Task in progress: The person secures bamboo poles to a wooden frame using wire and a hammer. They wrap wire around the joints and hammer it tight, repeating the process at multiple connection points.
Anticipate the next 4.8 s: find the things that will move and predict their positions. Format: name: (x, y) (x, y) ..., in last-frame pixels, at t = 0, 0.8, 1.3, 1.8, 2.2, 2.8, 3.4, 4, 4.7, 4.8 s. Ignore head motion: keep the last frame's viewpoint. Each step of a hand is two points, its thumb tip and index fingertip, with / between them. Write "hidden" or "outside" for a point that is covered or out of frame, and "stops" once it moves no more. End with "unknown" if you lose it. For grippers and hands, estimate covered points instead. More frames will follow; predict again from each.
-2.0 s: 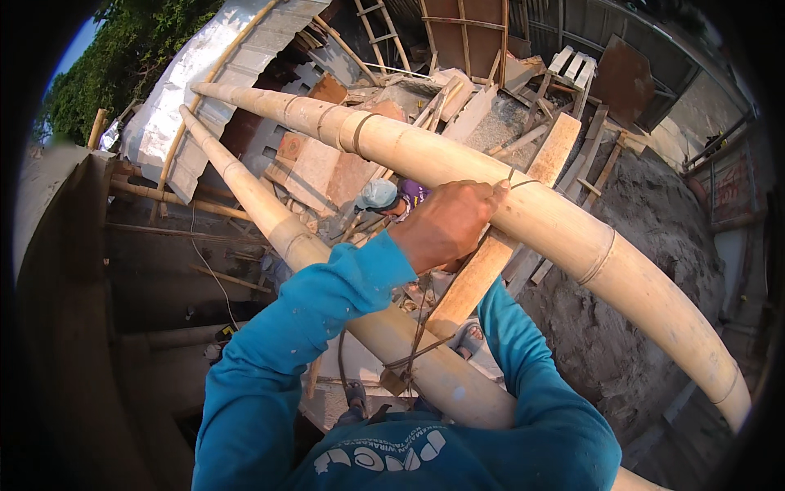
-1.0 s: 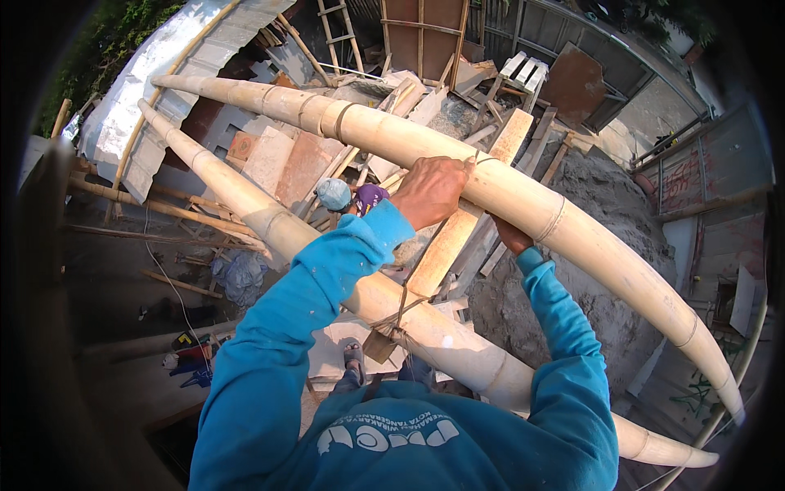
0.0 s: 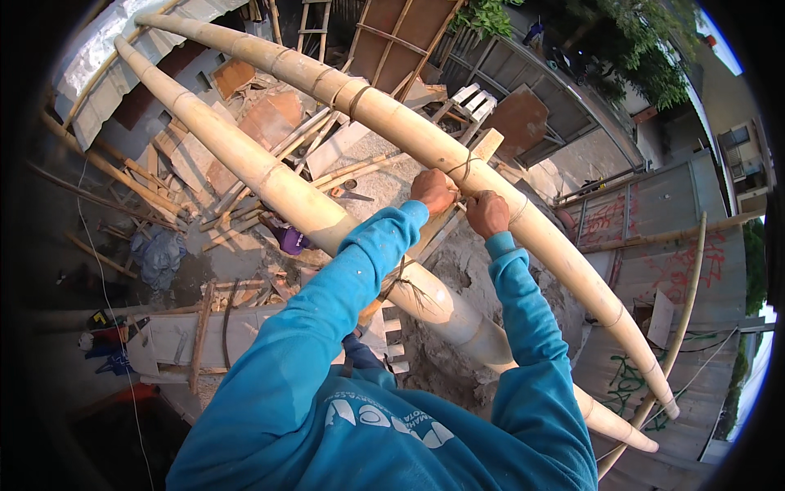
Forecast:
left hand: (459, 198)/(455, 193) (473, 196)/(470, 199) (468, 192)/(464, 198) (460, 184)/(459, 195) (460, 183)/(451, 191) (456, 189)/(460, 196) (482, 203)/(476, 202) (435, 206)/(421, 183) (455, 214)/(447, 198) (457, 214)/(446, 197)
right hand: (470, 200)/(473, 202) (461, 189)/(479, 183) (459, 186)/(467, 185) (462, 203)/(465, 205) (464, 200)/(464, 204) (459, 183)/(470, 183) (458, 184)/(464, 178) (474, 198)/(477, 181) (471, 202)/(471, 197) (473, 202)/(472, 197)

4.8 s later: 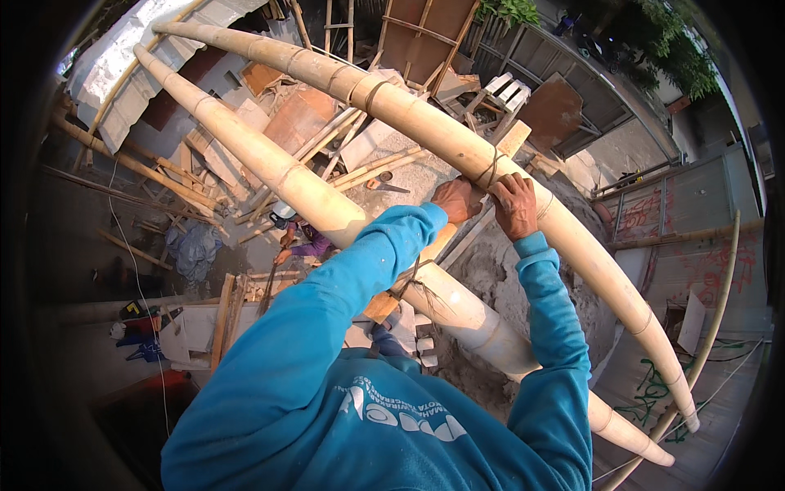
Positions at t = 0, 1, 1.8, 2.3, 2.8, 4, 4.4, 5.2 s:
metal pincers: hidden (311, 317) (349, 324) (319, 331) (289, 330) (438, 378) (451, 392) (479, 398)
left hand: (479, 208)/(469, 190) (289, 334)/(290, 330) (301, 334)/(302, 330) (314, 331)/(310, 325) (287, 317)/(295, 315) (423, 286)/(410, 298) (416, 278)/(394, 282) (431, 262)/(433, 248)
right hand: (494, 196)/(492, 191) (317, 371)/(318, 357) (358, 329)/(356, 325) (335, 344)/(333, 339) (289, 339)/(300, 323) (424, 384)/(423, 377) (435, 397)/(438, 383) (463, 404)/(460, 395)

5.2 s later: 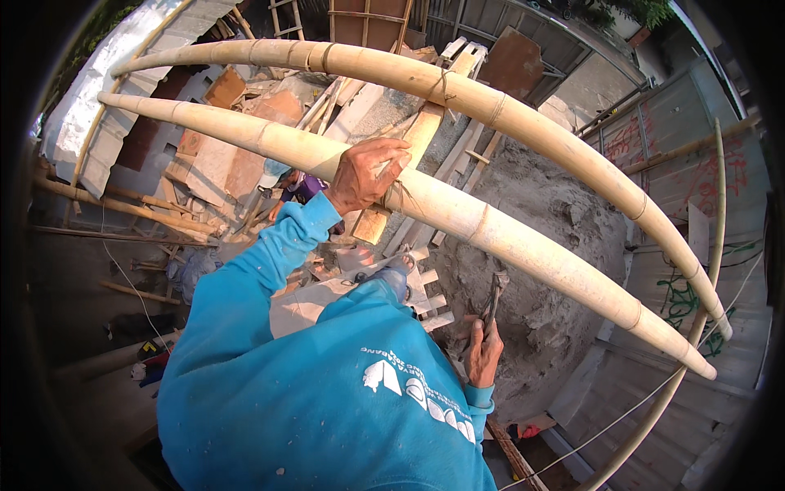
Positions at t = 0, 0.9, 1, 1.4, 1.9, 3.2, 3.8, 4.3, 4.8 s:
metal pincers: (493, 303) (512, 171) (493, 160) (474, 138) (477, 129) (488, 166) (474, 145) (472, 143) (479, 140)
left hand: (405, 164)/(405, 156) (430, 72)/(431, 85) (429, 72)/(432, 86) (430, 76)/(437, 88) (434, 75)/(442, 89) (437, 79)/(442, 93) stops
right hand: (480, 320)/(475, 314) (526, 206)/(531, 169) (512, 192)/(514, 156) (487, 168)/(498, 141) (485, 149)/(499, 144) (492, 168)/(495, 172) (480, 148)/(470, 151) (478, 140)/(467, 148) (475, 144)/(476, 160)

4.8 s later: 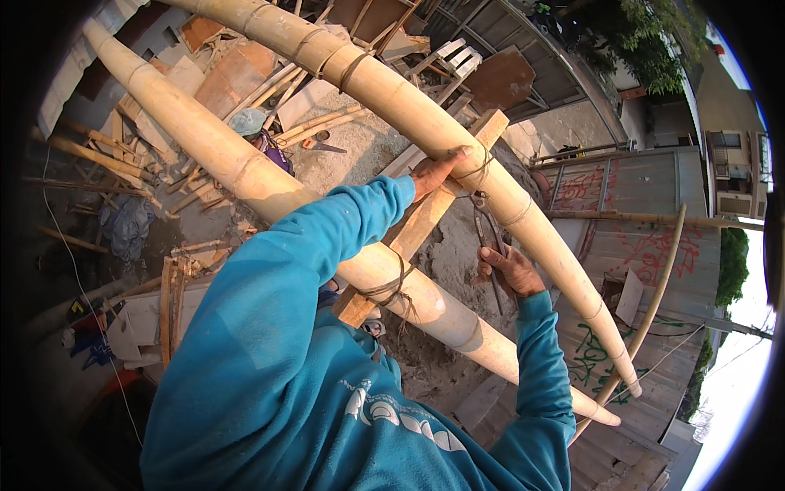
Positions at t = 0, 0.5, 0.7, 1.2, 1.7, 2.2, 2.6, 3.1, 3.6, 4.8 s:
metal pincers: (488, 237) (495, 213) (496, 212) (490, 215) (492, 217) (481, 220) (475, 219) (472, 219) (462, 219) (479, 240)
dark tie wire: (485, 168) (483, 164) (483, 171) (477, 166) (474, 175) (468, 168) (465, 162) (465, 163) (463, 163) (478, 185)
left hand: (470, 151)/(459, 150) (468, 150)/(458, 150) (471, 154)/(459, 155) (470, 152)/(449, 148) (442, 177)/(496, 162) (428, 194)/(448, 166) (430, 190)/(427, 188) (437, 186)/(433, 190) (435, 186)/(435, 186) (457, 200)/(493, 165)
right hand: (484, 243)/(477, 254) (514, 241)/(517, 233) (533, 239)/(526, 227) (515, 241)/(515, 224) (519, 246)/(520, 231) (502, 253)/(506, 235) (495, 251)/(499, 238) (486, 251)/(491, 249) (470, 254)/(475, 253) (472, 266)/(471, 269)

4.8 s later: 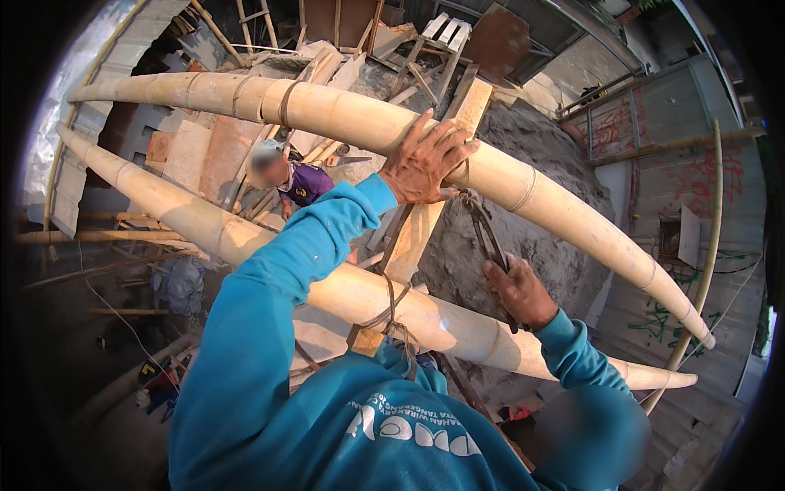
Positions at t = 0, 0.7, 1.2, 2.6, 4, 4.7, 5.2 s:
metal pincers: (486, 237) (498, 237) (478, 243) (501, 223) (524, 189) (525, 206) (491, 244)
right hand: (482, 269)/(485, 272) (501, 277)/(516, 246) (500, 263)/(464, 279) (523, 262)/(539, 225) (562, 200)/(567, 172) (555, 235)/(574, 233) (510, 261)/(492, 272)

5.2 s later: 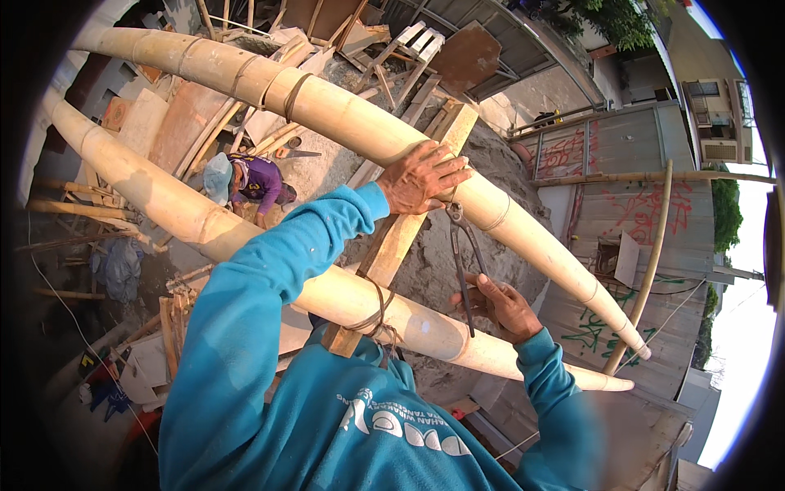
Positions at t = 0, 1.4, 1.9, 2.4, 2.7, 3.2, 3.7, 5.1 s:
metal pincers: (466, 257) (494, 252) (497, 224) (452, 251) (455, 257) (471, 241) (476, 236) (487, 224)
dark tie wire: (454, 200) (453, 181) (455, 195) (454, 194) (450, 194) (448, 194) (440, 193) (450, 188)
left hand: (442, 208)/(473, 174) (483, 249)/(499, 231) (440, 213)/(470, 163) (440, 207)/(473, 164) (439, 204)/(467, 166) (431, 203)/(464, 162) (432, 206)/(462, 165) (442, 203)/(467, 160)
right hand: (486, 273)/(462, 281) (506, 270)/(521, 250) (525, 234)/(529, 225) (455, 277)/(437, 284) (439, 305)/(440, 289) (493, 276)/(502, 254) (502, 261)/(505, 244) (524, 257)/(525, 230)

